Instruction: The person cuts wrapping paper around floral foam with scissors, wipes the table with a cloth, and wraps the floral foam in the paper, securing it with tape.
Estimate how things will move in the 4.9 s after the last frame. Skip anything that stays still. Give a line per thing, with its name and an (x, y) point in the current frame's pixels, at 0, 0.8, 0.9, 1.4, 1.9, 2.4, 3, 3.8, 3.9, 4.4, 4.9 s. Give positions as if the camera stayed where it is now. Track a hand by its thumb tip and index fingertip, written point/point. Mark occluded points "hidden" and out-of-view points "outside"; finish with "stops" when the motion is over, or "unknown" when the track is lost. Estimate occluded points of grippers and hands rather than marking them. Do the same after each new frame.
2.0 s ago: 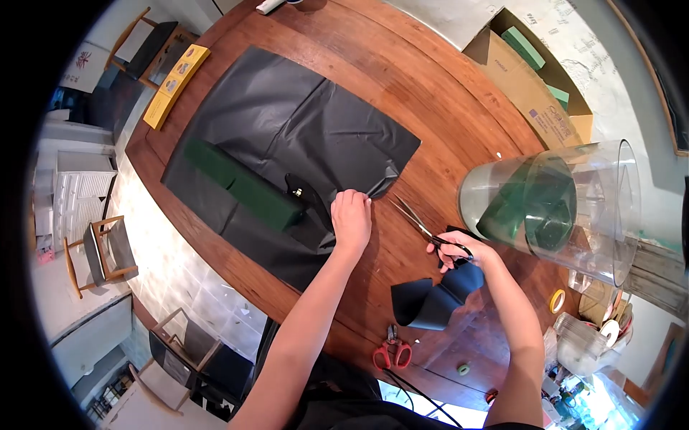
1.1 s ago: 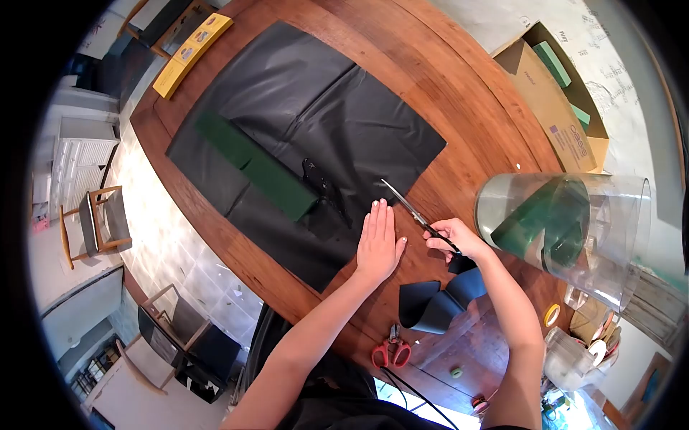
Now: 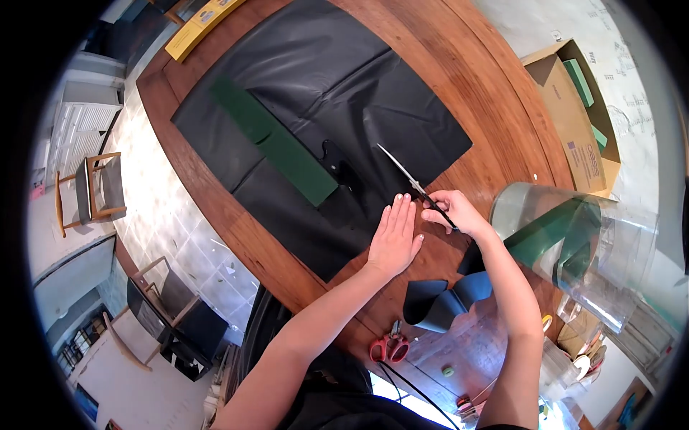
black-handled scissors: (421, 191) (341, 106) (327, 93) (255, 40) (479, 65) (480, 81) stops
curled black paper scrap: (444, 301) (444, 301) (444, 301) (444, 301) (444, 301) (444, 301) (446, 366) (191, 377) (187, 368) hidden hidden
black paper offcut: hidden hidden hidden hidden hidden (411, 118) (493, 333) (201, 396) (193, 384) hidden hidden
left hand: (420, 237)/(410, 203) (421, 239)/(409, 204) (421, 239)/(409, 204) (425, 242)/(414, 211) (418, 238)/(414, 205) (412, 255)/(424, 242) (401, 307)/(403, 296) (322, 377)/(324, 371) (313, 381)/(314, 375) (266, 382)/(261, 378) (285, 370)/(285, 365)
right hand: (420, 212)/(426, 210) (336, 126)/(361, 134) (321, 111)/(351, 118) (245, 51)/(271, 52) (479, 78)/(486, 70) (429, 175)/(437, 175) (475, 362)/(504, 367) (182, 401)/(180, 396) (175, 391)/(172, 386) (220, 395)/(219, 393) (361, 420)/(361, 415)

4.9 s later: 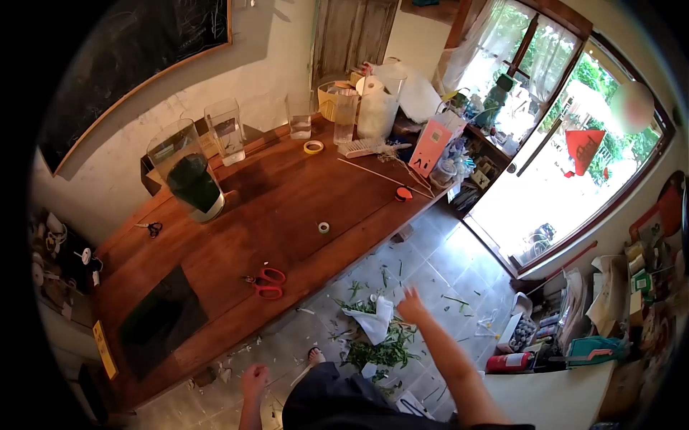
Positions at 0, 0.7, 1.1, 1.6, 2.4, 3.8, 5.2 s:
black-handled scissors: (151, 227) (151, 227) (151, 227) (151, 227) (151, 227) (132, 192) (268, 212)
blue cloth: hidden (397, 140) (397, 140) (400, 112) (212, 245) (146, 236) (195, 246)
left hand: (266, 367)/(268, 368) (263, 310)/(264, 313) (277, 303)/(276, 309) (285, 285)/(286, 287) (239, 414)/(242, 412) (155, 241)/(153, 226) (200, 257)/(204, 250)
right hand: (395, 305)/(393, 306) (405, 131)/(407, 133) (405, 142)/(409, 144) (420, 104)/(421, 102) (218, 217)/(215, 202) (131, 190)/(133, 190) (264, 211)/(267, 210)

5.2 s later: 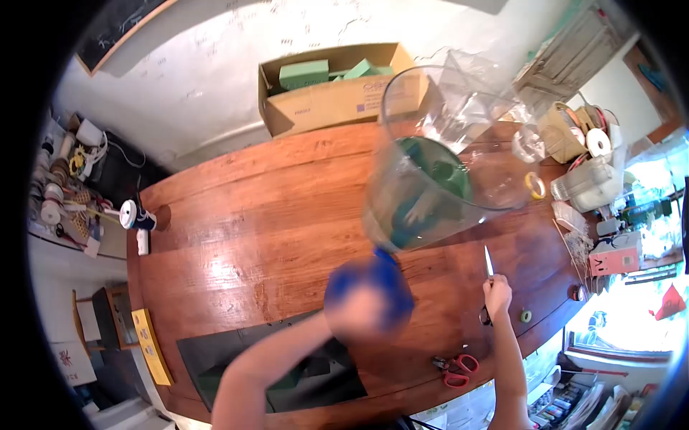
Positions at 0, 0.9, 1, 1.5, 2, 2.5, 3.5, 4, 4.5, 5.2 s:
long green floral foam: (274, 376) (274, 376) (274, 376) (274, 376) (274, 376) (274, 376) (274, 376) (274, 376) (274, 376) (259, 371)
blue cloth: (369, 292) (407, 321) (407, 321) (407, 321) (413, 311) (499, 194) (234, 295) (369, 272) (379, 278) (379, 278)
large glass vase with soaking foam: (436, 172) (412, 148) (402, 136) (386, 100) (390, 109) stops
left hand: (378, 317)/(385, 304) (400, 232)/(375, 207) (390, 217)/(362, 184) (380, 160)/(357, 127) (369, 222)/(365, 191) (200, 384)/(187, 373) (195, 404)/(191, 398) (195, 348)/(186, 330) (191, 364)/(189, 359) (227, 384)/(232, 367)
right hand: (488, 281)/(492, 280) (402, 232)/(436, 210) (394, 221)/(432, 197) (381, 171)/(424, 151) (409, 317)/(400, 310) (491, 192)/(498, 183) (236, 306)/(218, 301) (377, 300)/(365, 272) (305, 338)/(295, 322) (309, 364)/(303, 362)

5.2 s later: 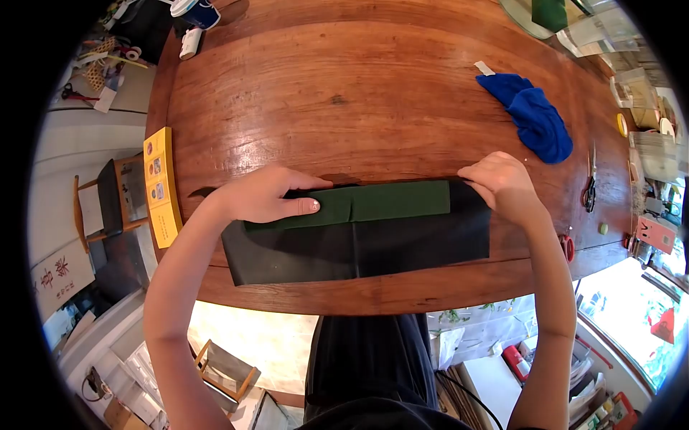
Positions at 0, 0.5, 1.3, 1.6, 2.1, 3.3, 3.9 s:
left hand: (318, 209)/(328, 180) (318, 203)/(324, 184) (314, 170)/(313, 171) (313, 170)/(315, 164) (314, 174)/(316, 169) (319, 216)/(316, 190) (321, 256)/(320, 185)
right hand: (473, 181)/(467, 176) (383, 239)/(365, 197) (343, 224)/(339, 189) (344, 224)/(339, 188) (343, 233)/(336, 187) (375, 287)/(375, 264) (380, 256)/(376, 247)

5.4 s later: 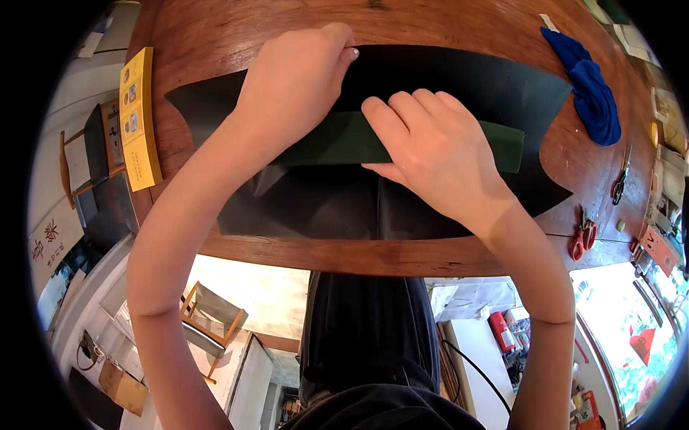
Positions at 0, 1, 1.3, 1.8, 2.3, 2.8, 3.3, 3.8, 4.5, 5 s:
large black wrapping paper sheet: (375, 174) (378, 175) (381, 174) (385, 177) (380, 177) (389, 107) (377, 108) (372, 176) (390, 184) (379, 187)
long green floral foam: (382, 140) (388, 141) (391, 140) (390, 142) (384, 143) (392, 142) (397, 143) (388, 145) (388, 145) (384, 137)
left hand: (349, 52)/(340, 50) (351, 54)/(344, 51) (351, 61)/(347, 53) (329, 118)/(343, 103) (268, 129)/(274, 95) (213, 129)/(225, 113) (210, 111)/(217, 103) (240, 107)/(247, 93) (206, 155)/(229, 137) (360, 149)/(343, 107)
right hand: (378, 159)/(379, 115) (425, 172)/(421, 101) (435, 149)/(443, 76) (482, 126)/(482, 117) (479, 171)/(482, 110) (299, 142)/(286, 111) (302, 156)/(289, 144) (482, 63)/(476, 24) (540, 138)/(532, 124) (546, 139)/(541, 114)

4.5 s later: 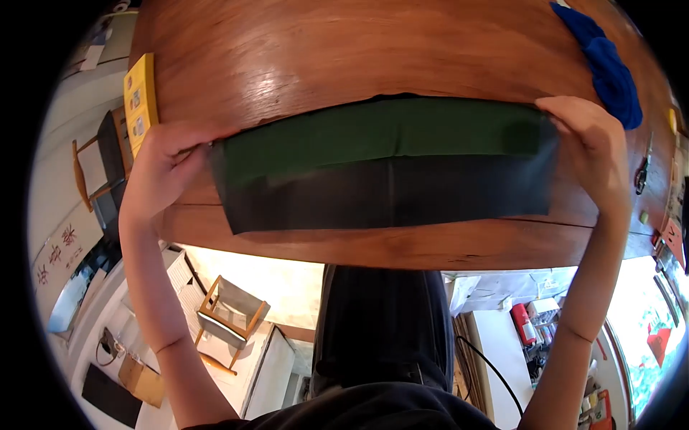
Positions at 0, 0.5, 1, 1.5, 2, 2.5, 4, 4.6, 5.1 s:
large black wrapping paper sheet: (392, 172) (381, 176) (418, 170) (417, 171) (431, 159) (453, 158) (503, 157) (518, 164) (495, 167)
long green floral foam: (396, 129) (391, 123) (394, 122) (389, 121) (392, 122) (390, 125) (404, 129) (412, 127) (425, 136)
left hand: (204, 152)/(225, 133) (355, 134)/(338, 91) (413, 121)/(374, 117) (383, 234)/(425, 92) (375, 173)/(436, 70) (390, 161)/(414, 94) (417, 157)/(453, 92) (427, 170)/(495, 83) (421, 166)/(524, 95)
right hand: (560, 118)/(550, 102) (567, 118)/(559, 88) (422, 228)/(418, 205) (427, 204)/(431, 192) (486, 185)/(494, 182) (554, 189)/(562, 194) (574, 112)/(576, 105) (575, 149)/(553, 141) (530, 188)/(533, 153)

